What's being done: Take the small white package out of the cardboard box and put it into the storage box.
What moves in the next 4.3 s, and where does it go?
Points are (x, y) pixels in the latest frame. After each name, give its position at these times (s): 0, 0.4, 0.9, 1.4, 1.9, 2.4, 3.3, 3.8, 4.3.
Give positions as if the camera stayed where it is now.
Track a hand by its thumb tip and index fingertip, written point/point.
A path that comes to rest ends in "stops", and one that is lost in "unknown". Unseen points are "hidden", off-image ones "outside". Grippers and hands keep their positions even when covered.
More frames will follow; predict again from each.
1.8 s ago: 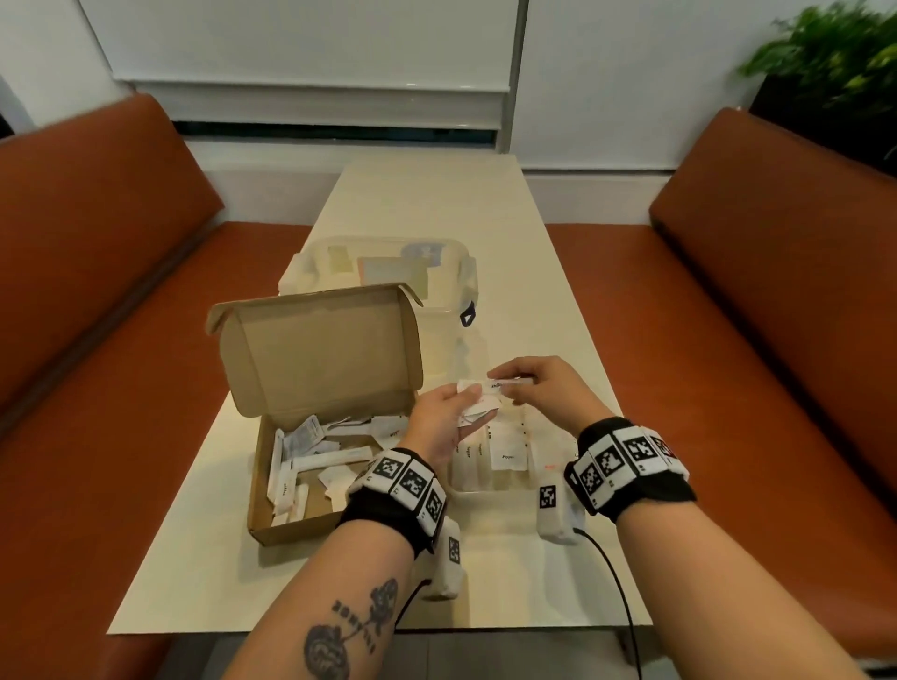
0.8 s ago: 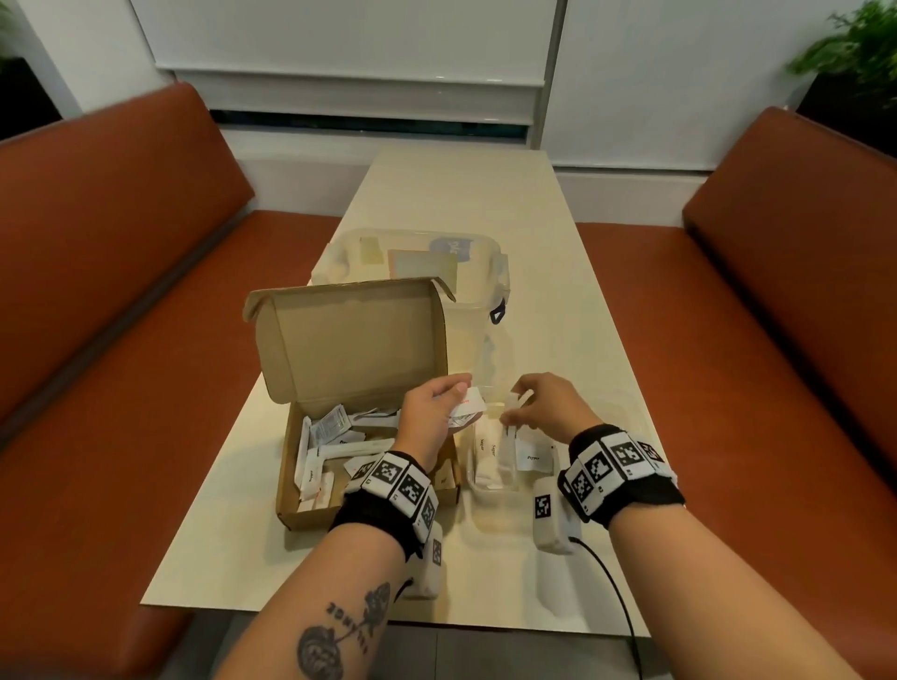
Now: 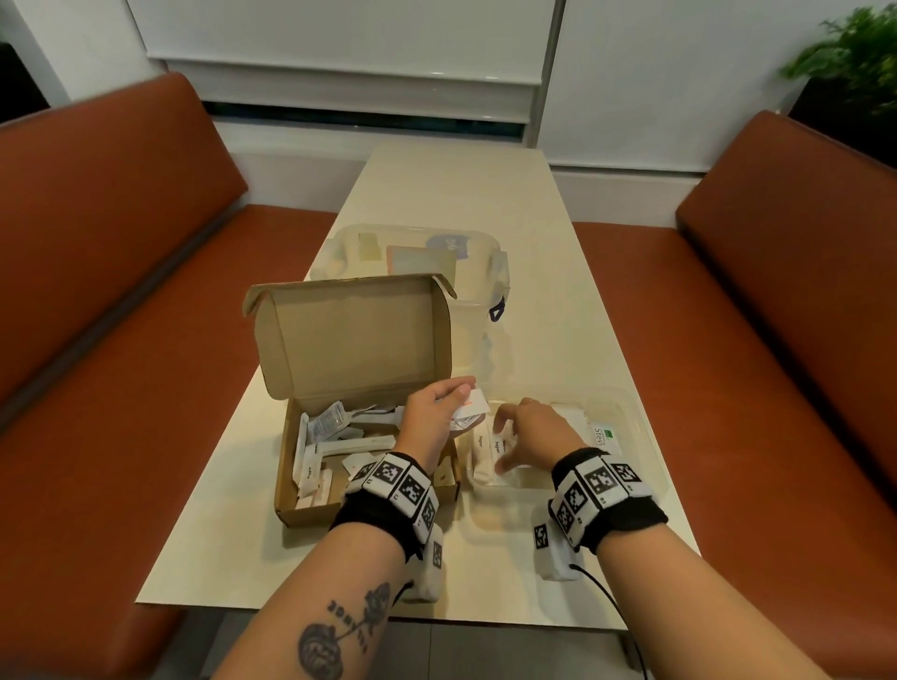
bunch of small white packets: (469, 407) (498, 418) (526, 430) stops
small white packet with red print: hidden hidden (562, 419) (575, 460) (570, 460) hidden hidden hidden hidden
white Stevia packet: hidden hidden hidden hidden hidden hidden (556, 425) (614, 401) (604, 441)
left hand: (466, 390)/(476, 380) (502, 386)/(512, 387) (543, 437)/(544, 402) (525, 429)/(527, 394) (528, 432)/(530, 398) (538, 434)/(533, 389) (542, 417)/(542, 403) (530, 414)/(534, 406) (528, 411)/(531, 403)
right hand: (497, 470)/(496, 431) (502, 411)/(507, 392) (573, 421)/(584, 414) (584, 455)/(586, 457) (579, 471)/(588, 466) (568, 440)/(578, 442) (578, 402)/(574, 390) (616, 421)/(618, 390) (628, 432)/(611, 423)

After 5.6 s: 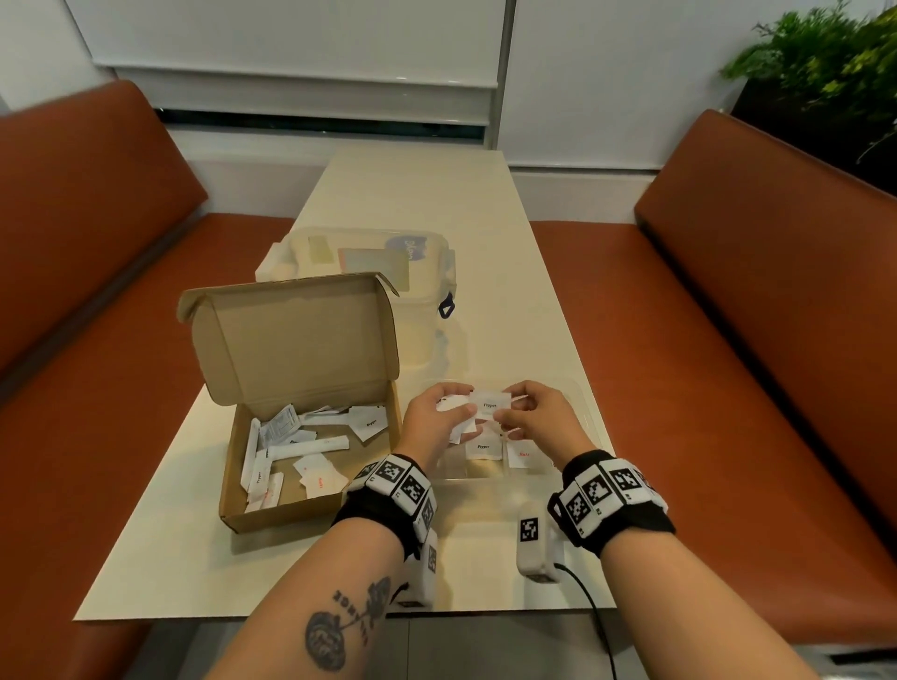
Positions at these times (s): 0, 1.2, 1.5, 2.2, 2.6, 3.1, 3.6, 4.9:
small white pepper packet: (491, 405) (477, 431) hidden hidden hidden hidden hidden hidden
small white packet with red print: hidden hidden hidden (482, 381) (495, 406) (525, 448) (517, 447) hidden
left hand: (475, 407)/(474, 394) (438, 406)/(452, 382) (446, 415)/(459, 378) (469, 392)/(475, 375) (463, 398)/(474, 384) (458, 397)/(468, 383) (460, 397)/(470, 382) (484, 403)/(481, 395)
right hand: (495, 412)/(500, 399) (486, 440)/(490, 435) (466, 389)/(471, 388) (489, 391)/(496, 392) (504, 407)/(510, 401) (534, 444)/(537, 442) (525, 454)/(533, 442) (501, 409)/(504, 403)

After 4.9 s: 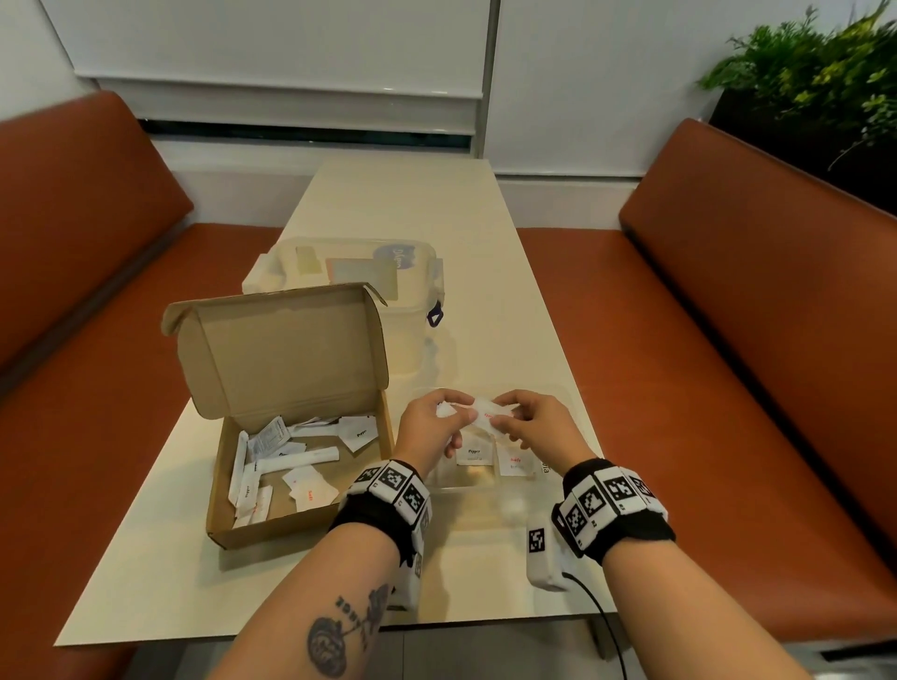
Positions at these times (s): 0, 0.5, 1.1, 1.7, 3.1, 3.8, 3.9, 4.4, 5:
bunch of small white packets: (453, 415) (460, 411) (448, 424) (448, 422) (467, 432) (455, 435) (454, 435) (457, 427) (466, 423)
small white packet with red print: (488, 414) (491, 413) (513, 453) (507, 451) hidden hidden hidden hidden hidden
small white packet with red print: hidden hidden hidden hidden (495, 409) (512, 461) (510, 461) (509, 459) hidden
left hand: (474, 410)/(470, 403) (480, 403)/(485, 399) (443, 410)/(460, 392) (444, 421)/(457, 387) (484, 414)/(484, 410) (456, 405)/(470, 399) (453, 404)/(467, 399) (448, 393)/(454, 376) (424, 405)/(418, 367)
right hand: (491, 416)/(494, 410) (496, 405)/(500, 383) (510, 446)/(513, 444) (511, 469)/(524, 455) (499, 403)/(504, 380) (513, 467)/(521, 463) (513, 470)/(523, 457) (513, 459)/(529, 452) (475, 419)/(471, 420)

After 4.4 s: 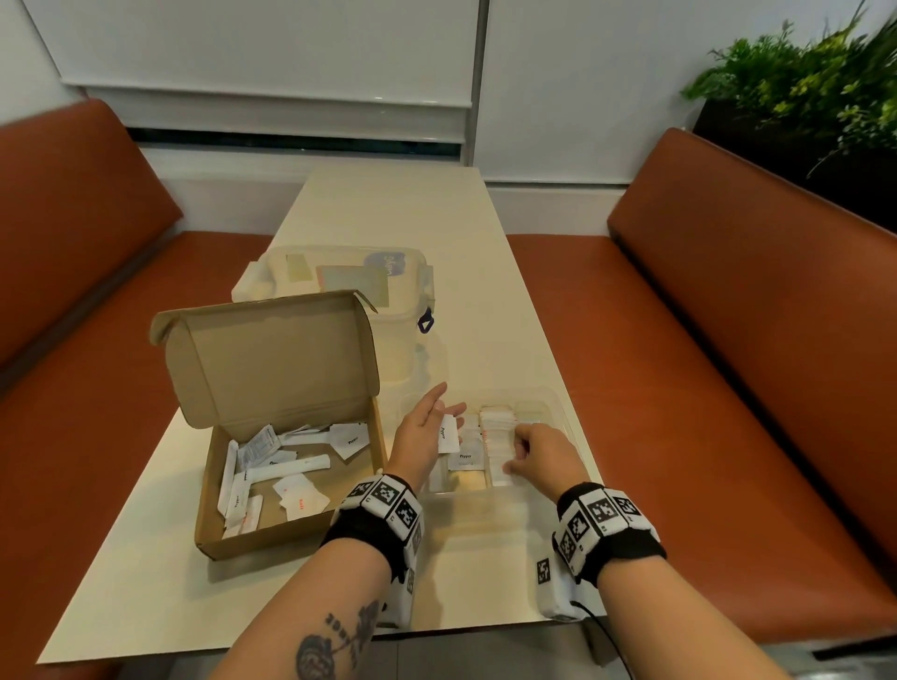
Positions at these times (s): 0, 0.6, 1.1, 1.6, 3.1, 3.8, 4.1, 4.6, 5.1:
handful of white packets and stick packet: hidden hidden hidden hidden hidden hidden (289, 440) (313, 395) (315, 414)
left hand: (439, 399)/(445, 382) (416, 411)/(410, 373) (396, 445)/(401, 380) (406, 428)/(403, 377) (214, 452)/(225, 428) (211, 451)/(225, 428) (212, 437)/(199, 429) (321, 384)/(307, 376) (314, 394)/(320, 393)
right hand: (505, 464)/(521, 457) (466, 425)/(463, 426) (468, 449)/(462, 445) (465, 445)/(465, 442) (222, 522)/(233, 490) (230, 495)/(238, 506) (283, 469)/(285, 436) (308, 432)/(300, 409) (363, 409)/(354, 381)

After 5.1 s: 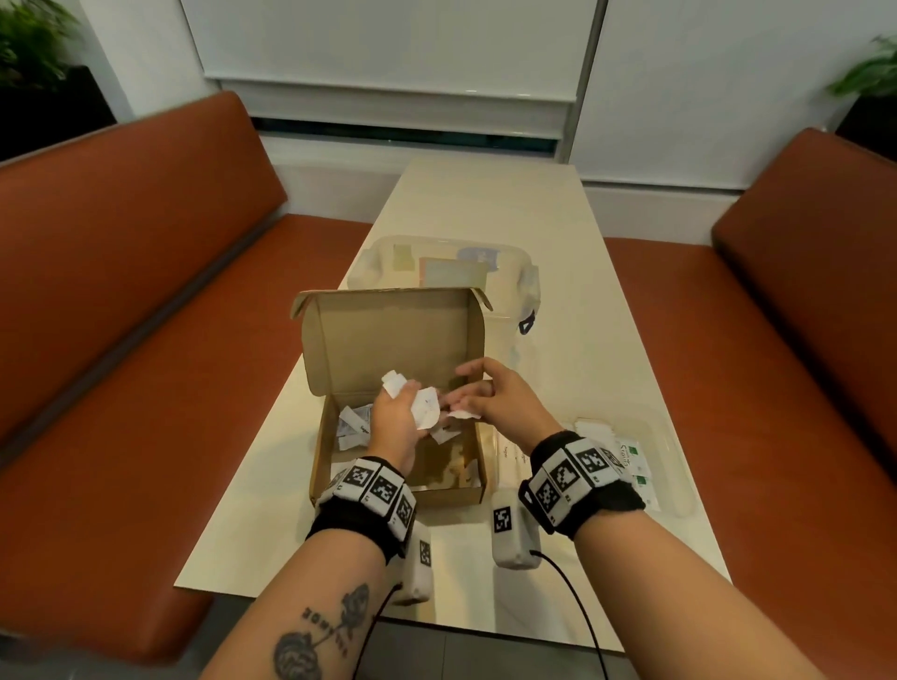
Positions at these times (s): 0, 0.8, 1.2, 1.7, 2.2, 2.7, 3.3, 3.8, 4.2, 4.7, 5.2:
handful of white packets and stick packet: (416, 402) (421, 399) (446, 409) (490, 424) (538, 438) (537, 430) (541, 433) (556, 445) (541, 438) (546, 439) (536, 430)
small white packet with red print: hidden hidden hidden (532, 413) (575, 437) (597, 479) (597, 482) hidden hidden hidden hidden
small white packet with red print: hidden hidden hidden hidden hidden hidden hidden hidden (578, 433) (586, 427) (600, 476)
left hand: (417, 383)/(422, 382) (427, 389)/(429, 378) (447, 398)/(451, 386) (506, 417)/(514, 406) (558, 443)/(556, 428) (542, 429)/(546, 415) (545, 430)/(549, 416) (565, 442)/(569, 416) (557, 436)/(561, 415) (561, 436)/(565, 418) (546, 424)/(545, 403)
right hand: (465, 404)/(458, 376) (456, 387)/(451, 339) (480, 418)/(477, 385) (542, 413)/(538, 409) (575, 435)/(581, 433) (596, 485)/(606, 483) (604, 493)/(621, 482) (594, 430)/(594, 428) (596, 426)/(598, 425) (588, 430)/(597, 436) (607, 474)/(600, 473)

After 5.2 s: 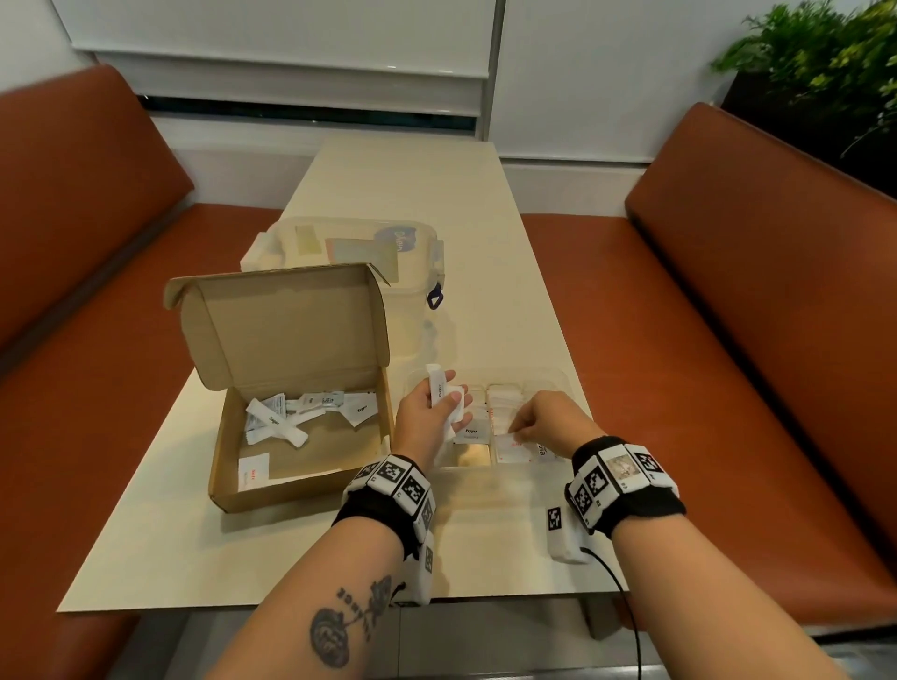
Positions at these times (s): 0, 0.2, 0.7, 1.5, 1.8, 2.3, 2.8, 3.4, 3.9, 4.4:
handful of white packets and stick packet: (447, 401) (446, 401) (451, 402) (452, 408) (447, 402) (465, 395) (449, 392) (454, 394) (471, 401) (459, 398)
small white packet with red print: hidden hidden hidden (466, 421) (485, 394) (488, 411) (514, 444) (506, 443) hidden hidden
left hand: (455, 394)/(454, 374) (455, 393)/(453, 374) (460, 397)/(459, 378) (465, 395)/(470, 382) (466, 393)/(469, 387) (473, 406)/(485, 398) (461, 404)/(464, 398) (466, 407)/(467, 401) (480, 426)/(492, 395) (473, 400)/(470, 398)
right hand: (515, 434)/(510, 434) (515, 441)/(510, 439) (514, 451)/(520, 445) (473, 410)/(477, 400) (501, 389)/(502, 388) (495, 408)/(492, 397) (527, 439)/(526, 441) (514, 449)/(523, 442) (484, 389)/(490, 393) (476, 390)/(476, 384)

